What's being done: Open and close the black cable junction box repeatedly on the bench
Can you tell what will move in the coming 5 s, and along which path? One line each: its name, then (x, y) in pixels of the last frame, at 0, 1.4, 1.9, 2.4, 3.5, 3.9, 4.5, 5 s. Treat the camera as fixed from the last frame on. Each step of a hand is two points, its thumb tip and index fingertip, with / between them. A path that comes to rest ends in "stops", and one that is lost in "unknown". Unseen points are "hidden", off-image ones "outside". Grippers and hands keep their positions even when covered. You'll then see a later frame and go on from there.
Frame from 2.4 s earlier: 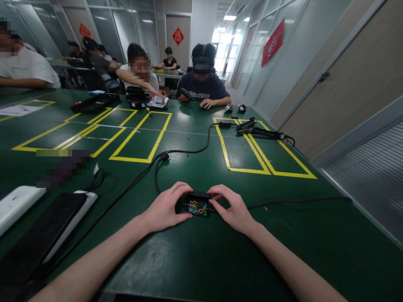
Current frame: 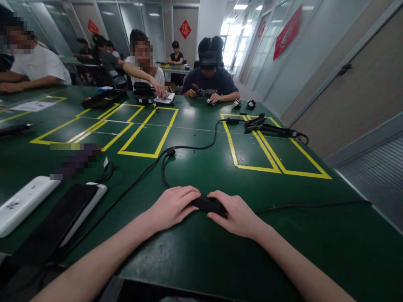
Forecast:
black junction box lid: (206, 202) (209, 204) (208, 202) (205, 206) (270, 162) (280, 164) (294, 165) (303, 166)
black junction box base: (206, 208) (209, 209) (207, 210) (205, 212) (268, 168) (275, 168) (285, 169) (290, 169)
circuit board with black power cable: (206, 206) (209, 207) (208, 206) (205, 209) (269, 166) (279, 166) (293, 167) (302, 167)
left hand: (199, 207)/(202, 199) (196, 210)/(197, 210) (199, 211)/(198, 206) (201, 213)/(206, 201) (205, 213)/(221, 199) (206, 219)/(219, 208) (204, 219)/(217, 210) (204, 219)/(213, 211)
right hand: (208, 214)/(205, 202) (81, 228)/(75, 201) (201, 211)/(200, 195) (200, 217)/(203, 203) (258, 158)/(249, 163) unknown

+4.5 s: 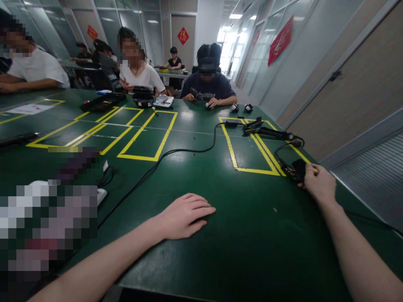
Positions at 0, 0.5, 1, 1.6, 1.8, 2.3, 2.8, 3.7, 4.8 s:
black junction box lid: (293, 168) (301, 169) (282, 172) (216, 197) (213, 194) (209, 192) stops
black junction box base: (284, 171) (289, 171) (269, 171) (215, 223) (214, 221) (215, 227) (207, 225) (205, 221) (208, 225)
circuit board with black power cable: (292, 169) (300, 170) (280, 173) (219, 207) (217, 203) (208, 208) stops
left hand: (206, 223)/(218, 213) (206, 223)/(215, 215) (206, 222)/(212, 218) (205, 226)/(211, 202) (206, 227)/(211, 198) (203, 231)/(207, 192) (195, 221)/(207, 191) (197, 213)/(203, 195) (196, 210)/(207, 191)

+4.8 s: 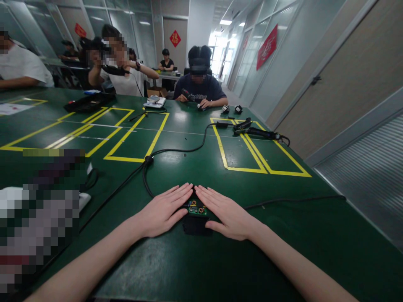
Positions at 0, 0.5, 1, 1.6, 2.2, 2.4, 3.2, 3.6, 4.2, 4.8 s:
black junction box lid: (195, 193) (195, 193) (195, 193) (195, 193) (195, 193) (195, 193) (195, 193) (195, 193) (199, 201) (200, 203)
circuit board with black power cable: (197, 208) (197, 208) (198, 204) (197, 224) (197, 216) stops
left hand: (185, 211)/(196, 191) (183, 208)/(192, 203) (181, 206)/(186, 200) (178, 222)/(178, 226) (181, 214)/(181, 219) (181, 214)/(180, 219) (182, 214)/(181, 221) (181, 211)/(182, 208) (183, 223)/(192, 196) (183, 223)/(196, 196)
right hand: (202, 227)/(194, 192) (213, 208)/(204, 196) (217, 206)/(214, 207) (214, 222)/(219, 227) (213, 218)/(211, 218) (214, 214)/(209, 216) (210, 213)/(213, 222) (214, 202)/(207, 199) (211, 203)/(207, 204) (212, 208)/(205, 204)

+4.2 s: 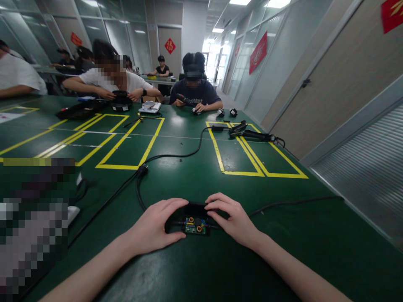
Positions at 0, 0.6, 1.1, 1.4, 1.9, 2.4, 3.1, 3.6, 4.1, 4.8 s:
black junction box lid: (195, 209) (196, 211) (196, 219) (195, 222) (195, 222) (195, 222) (195, 221) (195, 219) (194, 221) (199, 222)
left hand: (180, 233)/(189, 204) (180, 233)/(192, 204) (181, 234)/(192, 220) (181, 233)/(191, 223) (184, 233)/(192, 219) (182, 226)/(193, 218) (192, 231)/(196, 217) (192, 229)/(200, 212) (192, 231)/(199, 210) (193, 231)/(202, 214)
right hand: (209, 211)/(204, 212) (209, 216)/(202, 212) (207, 231)/(202, 224) (206, 238)/(197, 226) (203, 235)/(196, 226) (200, 232)/(192, 218) (198, 234)/(194, 219) (198, 228)/(195, 216) (199, 227)/(195, 219) (199, 228)/(194, 220)

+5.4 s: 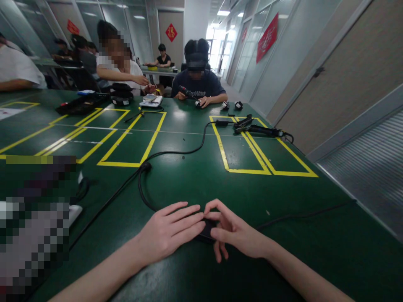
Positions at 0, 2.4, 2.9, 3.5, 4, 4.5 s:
black junction box lid: (208, 226) (296, 168) (298, 171) (294, 172) (305, 170) (286, 171)
black junction box base: (207, 236) (285, 174) (285, 171) (282, 171) (283, 171) (271, 170)
circuit board with black power cable: (208, 231) (288, 174) (294, 171) (293, 174) (302, 170) (283, 172)
left hand: (191, 233)/(205, 228) (185, 218)/(190, 216) stops
right hand: (208, 235)/(203, 218) (302, 170)/(294, 172) (285, 172)/(300, 166) (282, 174)/(288, 172) (290, 170)/(295, 166) (274, 173)/(277, 171)

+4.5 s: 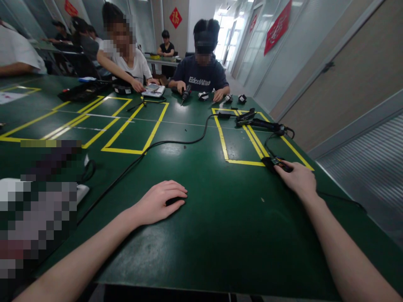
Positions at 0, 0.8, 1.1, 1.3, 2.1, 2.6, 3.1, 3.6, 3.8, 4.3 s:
black junction box lid: (283, 164) (203, 195) (205, 194) (204, 193) (200, 188) (201, 189) (199, 185) (195, 184) stops
black junction box base: (269, 163) (203, 223) (202, 223) (201, 223) (198, 222) (200, 220) (199, 217) (199, 218) (198, 219) (196, 215)
circuit board with black power cable: (281, 164) (203, 209) (203, 208) (203, 208) (202, 206) (201, 206) (197, 200) stops
left hand: (184, 201)/(188, 200) (194, 219)/(196, 203) (192, 220)/(200, 197) (192, 226)/(196, 201) (188, 212)/(189, 193) (184, 204)/(190, 196) (183, 199)/(189, 186) (183, 204)/(184, 182) (185, 208)/(185, 182) (183, 210)/(185, 183)
right hand: (272, 165)/(275, 164) (207, 216)/(195, 202) (207, 216)/(196, 203) (206, 216)/(197, 204) (204, 217)/(196, 201) (208, 213)/(196, 195) (213, 216)/(205, 186) (208, 216)/(198, 190) (207, 214)/(199, 188) (206, 211)/(198, 188)

